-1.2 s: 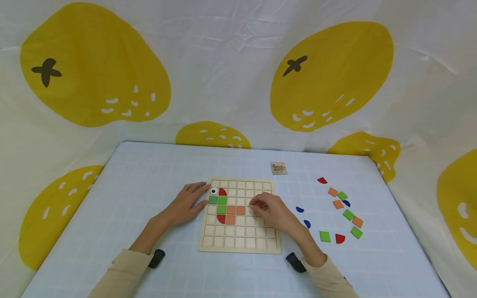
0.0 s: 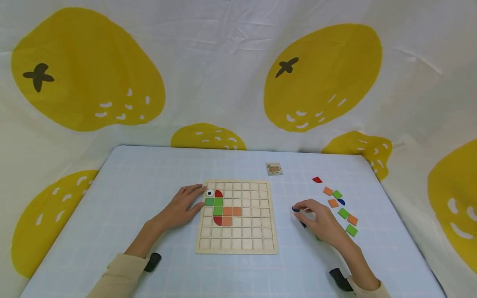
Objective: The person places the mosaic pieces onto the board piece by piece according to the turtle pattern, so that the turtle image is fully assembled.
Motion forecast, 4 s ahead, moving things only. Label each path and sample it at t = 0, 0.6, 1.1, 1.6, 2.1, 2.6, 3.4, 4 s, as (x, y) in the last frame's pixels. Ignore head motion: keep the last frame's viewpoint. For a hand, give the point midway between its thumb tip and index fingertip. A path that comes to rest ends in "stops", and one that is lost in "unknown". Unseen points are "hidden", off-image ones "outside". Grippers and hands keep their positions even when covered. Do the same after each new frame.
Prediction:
green square tile: (318, 238) (318, 238) (320, 235) (317, 233) (300, 221) (282, 212) (256, 210) (242, 216)
right hand: (294, 214) (311, 229) (316, 237) (312, 236) (300, 223) (283, 214) (257, 211) (242, 218)

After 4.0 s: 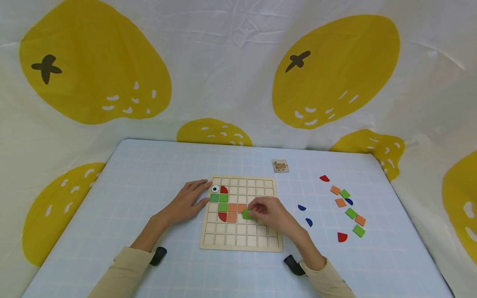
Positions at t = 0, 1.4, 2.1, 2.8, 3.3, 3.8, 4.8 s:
right hand: (247, 215) (247, 218) (273, 208) (303, 201) (331, 203) (348, 210) (346, 212)

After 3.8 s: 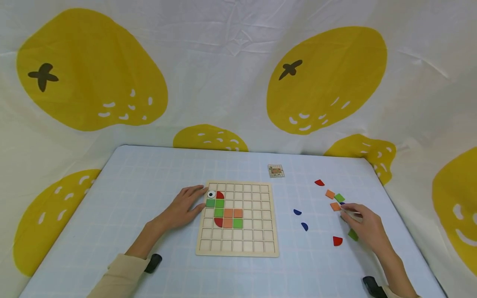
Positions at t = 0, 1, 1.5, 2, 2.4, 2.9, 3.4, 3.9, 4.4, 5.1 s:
green square tile: (345, 218) (341, 215) (324, 208) (306, 206) (291, 205) (273, 205) (257, 208) (250, 213) stops
right hand: (342, 213) (341, 216) (326, 210) (306, 205) (292, 205) (274, 205) (258, 209) (250, 213) (248, 215) (252, 212)

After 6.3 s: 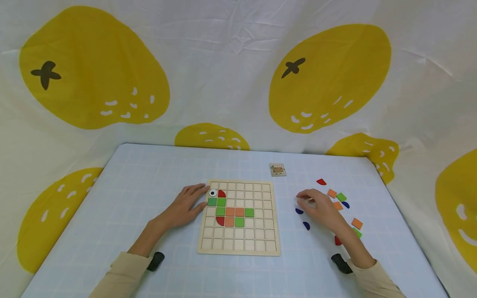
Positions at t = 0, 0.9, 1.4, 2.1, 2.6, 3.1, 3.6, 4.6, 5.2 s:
orange square tile: (338, 206) (337, 206) (337, 206) (329, 206) (317, 207) (300, 208) (281, 209) (251, 220) (249, 222)
right hand: (298, 201) (334, 209) (334, 211) (327, 209) (316, 208) (299, 209) (280, 210) (251, 222) (249, 224)

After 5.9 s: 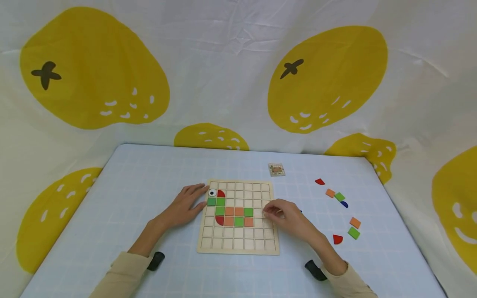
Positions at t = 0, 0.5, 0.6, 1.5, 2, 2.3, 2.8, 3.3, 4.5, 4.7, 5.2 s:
orange square tile: (356, 223) (356, 223) (356, 223) (356, 223) (356, 223) (355, 222) (347, 216) (330, 211) (281, 204) (272, 207) (260, 211)
right hand: (264, 217) (291, 210) (296, 210) (340, 210) (350, 218) (351, 221) (346, 217) (331, 212) (280, 207) (271, 208) (261, 212)

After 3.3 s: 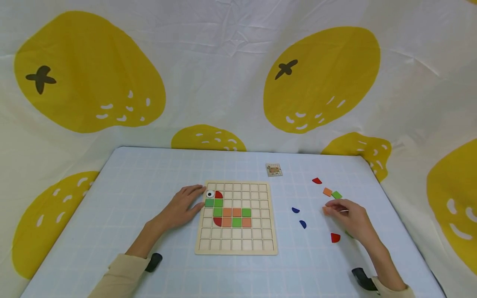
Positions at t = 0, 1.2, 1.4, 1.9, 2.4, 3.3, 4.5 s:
orange square tile: (327, 210) (278, 204) (269, 207) (258, 211) stops
right hand: (328, 211) (277, 206) (268, 208) (259, 212) (256, 213) (262, 212) (302, 200)

